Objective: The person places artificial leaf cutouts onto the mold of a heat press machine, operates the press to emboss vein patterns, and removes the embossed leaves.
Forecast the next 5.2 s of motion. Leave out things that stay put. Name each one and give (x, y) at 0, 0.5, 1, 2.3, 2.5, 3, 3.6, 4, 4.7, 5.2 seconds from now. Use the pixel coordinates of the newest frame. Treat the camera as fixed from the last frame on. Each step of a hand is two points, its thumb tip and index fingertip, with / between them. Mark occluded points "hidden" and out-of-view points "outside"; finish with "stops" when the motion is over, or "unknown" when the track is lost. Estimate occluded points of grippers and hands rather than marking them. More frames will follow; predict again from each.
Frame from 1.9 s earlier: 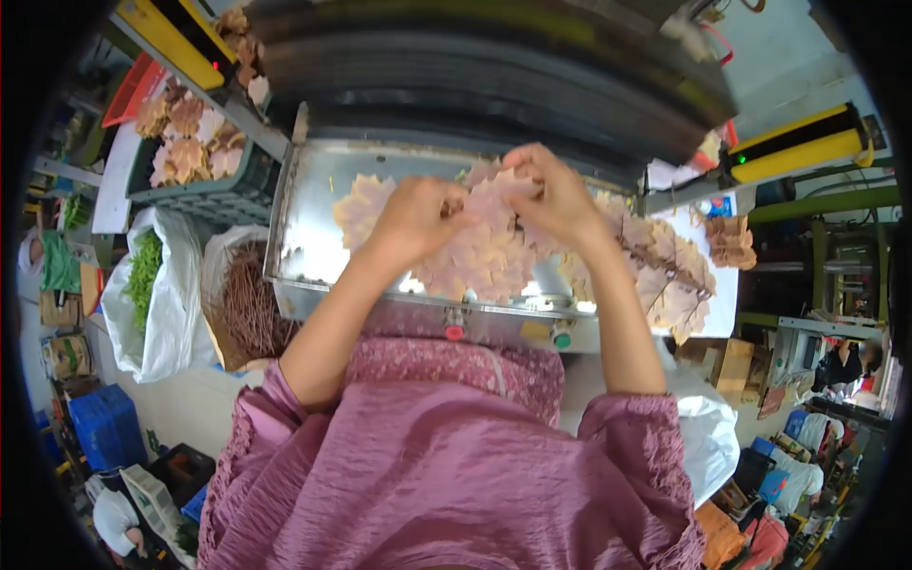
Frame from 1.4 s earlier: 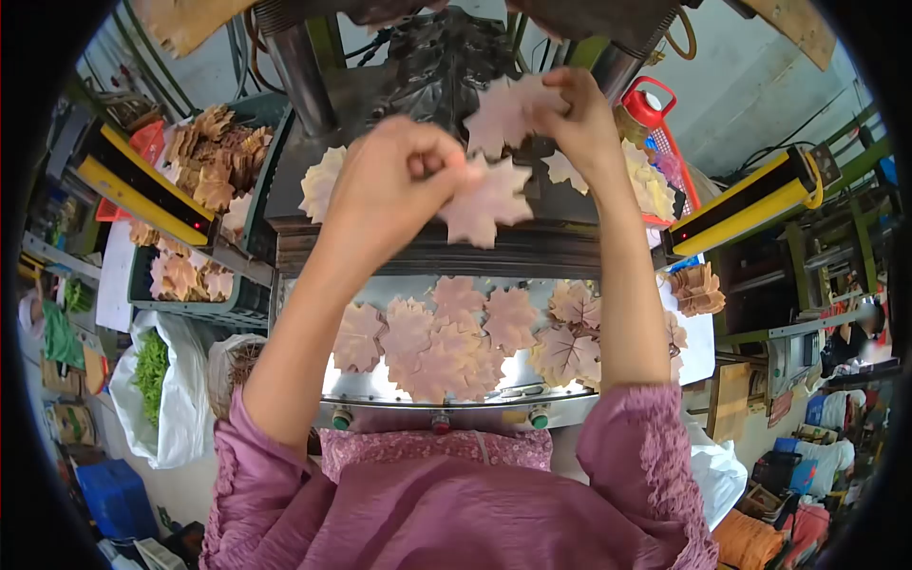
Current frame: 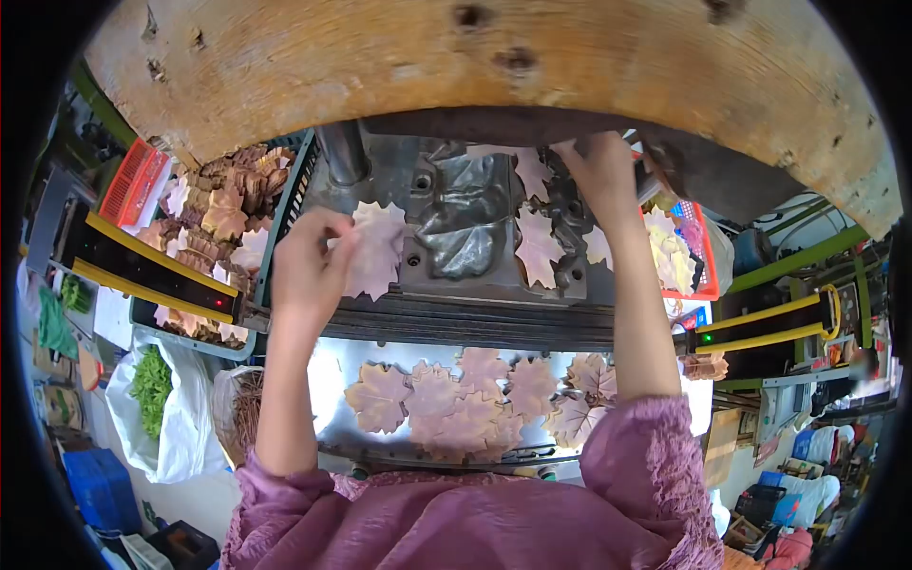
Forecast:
pale yellow-edged leaf cutout: (370, 248) (446, 206) (445, 107) (470, 101) stops
pale yellow-edged leaf cutout: hidden (423, 255) (431, 189) (451, 162) (456, 161) (471, 156) stops
pale yellow-edged leaf cutout: hidden hidden hidden (413, 195) (426, 209) (470, 223) (472, 228) (465, 232) stops
veined maple leaf sprig: hidden hidden hidden hidden hidden hidden hidden hidden (566, 267) (464, 407)
left hand: (353, 245)/(346, 230) (404, 221)/(400, 200) (406, 163)/(408, 175) (385, 177)/(392, 184) (383, 183)/(394, 191) (369, 213)/(365, 190) (449, 263)/(456, 242) (418, 169)/(449, 171) (409, 98)/(526, 61) (364, 455)/(364, 446)
right hand: (554, 140)/(564, 132) (472, 185)/(482, 188) (503, 67)/(484, 82) (494, 121)/(496, 109) (439, 157)/(454, 165) (485, 191)/(500, 182) (540, 200)/(536, 159) (557, 157)/(556, 141) (543, 270)/(542, 279) (567, 336)/(576, 292)

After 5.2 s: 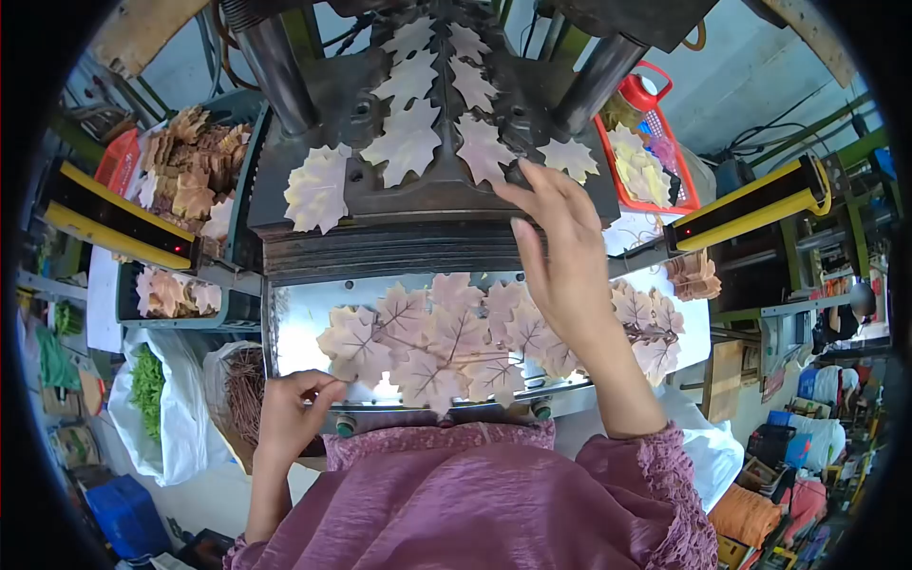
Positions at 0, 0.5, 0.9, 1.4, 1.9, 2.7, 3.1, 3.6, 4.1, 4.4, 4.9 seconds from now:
veined maple leaf sprig: (442, 346) (442, 346) (442, 346) (442, 346) (471, 342) (599, 326) (619, 330) (596, 341) (600, 351) stops
pink maple leaf cutout: hidden hidden hidden hidden hidden (473, 305) (473, 305) (453, 295) (462, 314) (500, 362) (459, 322)
left hand: (338, 401)/(338, 391) (327, 428)/(323, 432) (344, 426)/(335, 432) (342, 425)/(332, 432) (423, 361)/(422, 347) (549, 343)/(549, 327) (586, 328)/(591, 315) (434, 285)/(423, 276) (457, 303)/(450, 292) (411, 345)/(410, 341) (421, 334)/(424, 325)
right hand: (520, 226)/(519, 175) (569, 370)/(579, 359) (536, 413)/(547, 426) (534, 414)/(546, 425) (564, 368)/(566, 360) (653, 341)/(656, 325) (657, 341)/(657, 333) (616, 361)/(617, 341) (469, 303)/(475, 290) (503, 357)/(502, 343) (455, 326)/(452, 315)

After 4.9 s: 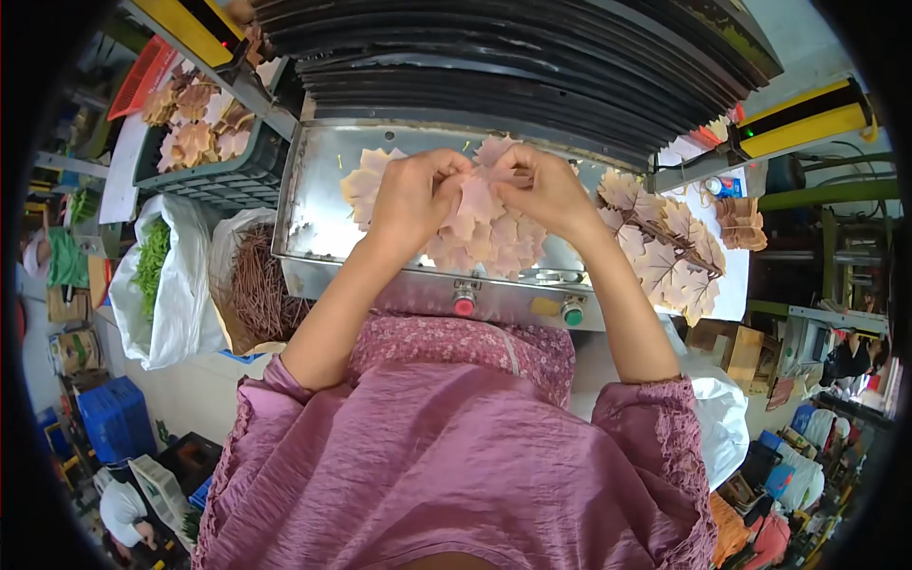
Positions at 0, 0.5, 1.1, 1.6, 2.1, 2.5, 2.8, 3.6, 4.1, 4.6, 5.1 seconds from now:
pink maple leaf cutout: (470, 204) (459, 229) (560, 31) (557, 5) stops
pink maple leaf cutout: (492, 188) (526, 163) outside outside outside outside outside stops
pink maple leaf cutout: (506, 177) (548, 143) outside outside outside outside outside outside outside hidden hidden
pale yellow-edged leaf cutout: (376, 15) (376, 15) (376, 15) (376, 15) (376, 15) (380, 17) (383, 17) (391, 19) outside outside outside
pale yellow-edged leaf cutout: hidden hidden hidden hidden hidden hidden hidden hidden hidden (393, 30) outside
left hand: (461, 183)/(466, 174) (448, 192)/(449, 177) (553, 27)/(541, 23) outside outside outside outside (368, 26)/(361, 12) outside (362, 25)/(356, 9) outside
right hand: (499, 186)/(498, 176) (545, 162)/(547, 140) outside outside outside outside outside outside outside outside outside

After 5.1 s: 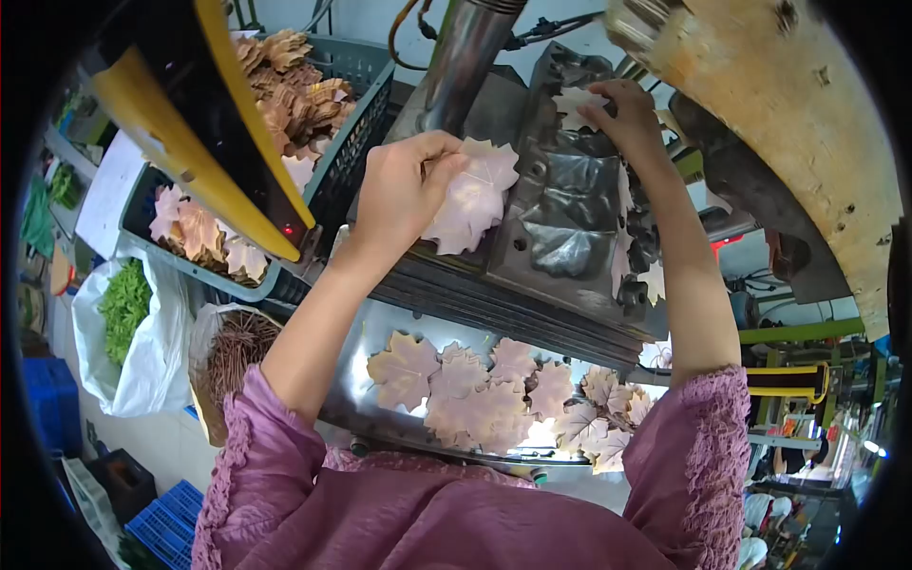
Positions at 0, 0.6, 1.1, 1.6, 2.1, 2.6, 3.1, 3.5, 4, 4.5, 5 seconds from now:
pale yellow-edged leaf cutout: (477, 182) (562, 156) (570, 157) (579, 158) hidden hidden hidden hidden hidden hidden hidden
pale yellow-edged leaf cutout: hidden (502, 192) (575, 205) (589, 239) (637, 281) (637, 281) hidden hidden hidden hidden hidden
pale yellow-edged leaf cutout: hidden hidden (456, 203) (458, 206) (438, 198) (419, 190) stops
veined maple leaf sprig: hidden hidden hidden hidden hidden (622, 231) (475, 411) (475, 411) (475, 411) (524, 428) (632, 434)
left hand: (459, 169)/(456, 169) (487, 160)/(477, 171) (478, 160)/(469, 170) (483, 182)/(481, 160) (670, 132)/(695, 158) (602, 149)/(619, 143) (348, 461)/(347, 451) (351, 448)/(341, 449) (349, 446)/(339, 447) (507, 431)/(508, 423) (610, 421)/(615, 411)
right hand: (576, 105)/(585, 94) (580, 136)/(587, 135) (568, 169)/(574, 180) (588, 199)/(600, 180) (670, 188)/(675, 173) (654, 188)/(649, 184) (564, 484)/(566, 485) (540, 478)/(542, 486) (540, 477)/(542, 487) (571, 478)/(576, 470) (654, 448)/(661, 438)

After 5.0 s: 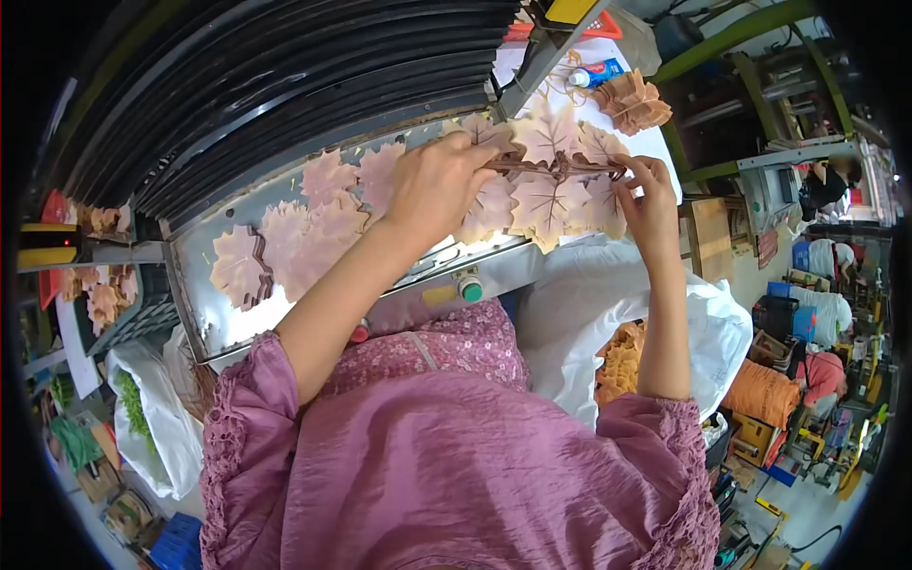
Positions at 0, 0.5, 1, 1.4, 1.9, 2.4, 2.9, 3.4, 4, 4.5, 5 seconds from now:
veined maple leaf sprig: (549, 171) (531, 172) (547, 168) (460, 177) stops
pink maple leaf cutout: hidden hidden hidden hidden hidden hidden hidden (314, 228) (288, 234) (288, 239) (239, 65)
pink maple leaf cutout: hidden hidden hidden hidden hidden (277, 230) (260, 248) (347, 198) (357, 197) (343, 213) outside
pink maple leaf cutout: hidden hidden hidden hidden hidden (284, 210) (274, 222) (372, 184) (373, 176) (358, 192) outside
left hand: (490, 169)/(489, 153) (496, 170)/(498, 163) (510, 169)/(512, 157) (374, 238)/(368, 213) (294, 258)/(280, 247) (280, 256)/(276, 249) (233, 267)/(235, 258) (287, 225)/(287, 225) (263, 232)/(263, 227) (269, 242)/(266, 230) (212, 86)/(201, 99)
right hand: (618, 183)/(615, 163) (587, 180)/(584, 165) (603, 175)/(600, 162) (608, 192)/(607, 163) (363, 248)/(359, 226) (300, 214)/(298, 203) (288, 239)/(265, 205) (399, 184)/(381, 146) (399, 183)/(381, 156) (380, 192)/(360, 167) outside

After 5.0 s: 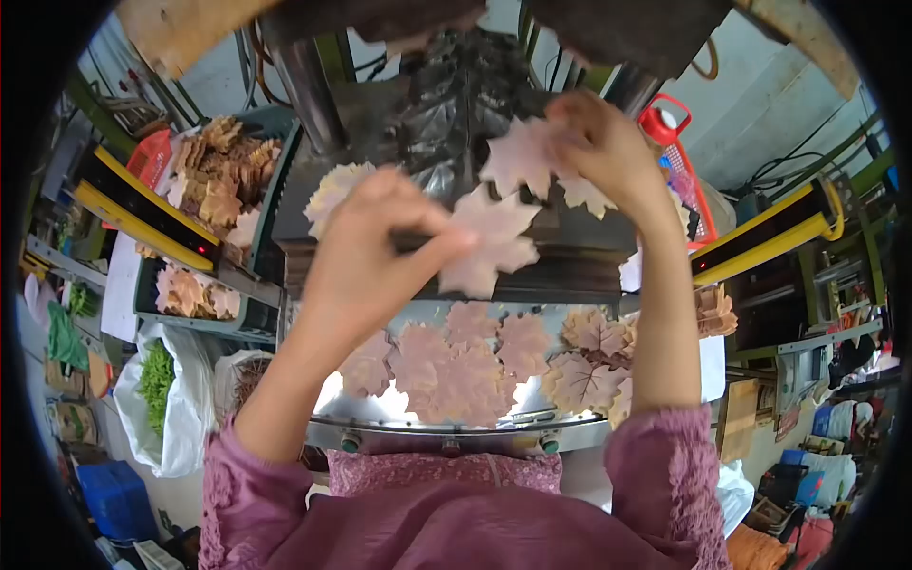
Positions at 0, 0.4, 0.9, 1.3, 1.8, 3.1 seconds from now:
pale yellow-edged leaf cutout: (338, 197) (338, 197) (338, 197) (338, 197) (349, 195) (408, 66)
pink maple leaf cutout: (487, 238) (501, 174) stops
pink maple leaf cutout: (519, 157) (501, 106) (494, 111) (494, 111) (494, 111) hidden
pink maple leaf cutout: (553, 145) (518, 89) (503, 86) (485, 70) (485, 70) hidden
left hand: (461, 246)/(443, 247) (489, 161)/(469, 131) (491, 124)/(457, 92) (329, 192)/(319, 172) (325, 198)/(321, 181) (339, 162)/(334, 152)
right hand: (557, 142)/(556, 124) (508, 84)/(508, 59) (510, 73)/(517, 48) (532, 145)/(527, 110) (526, 215)/(521, 163) (447, 99)/(438, 79)

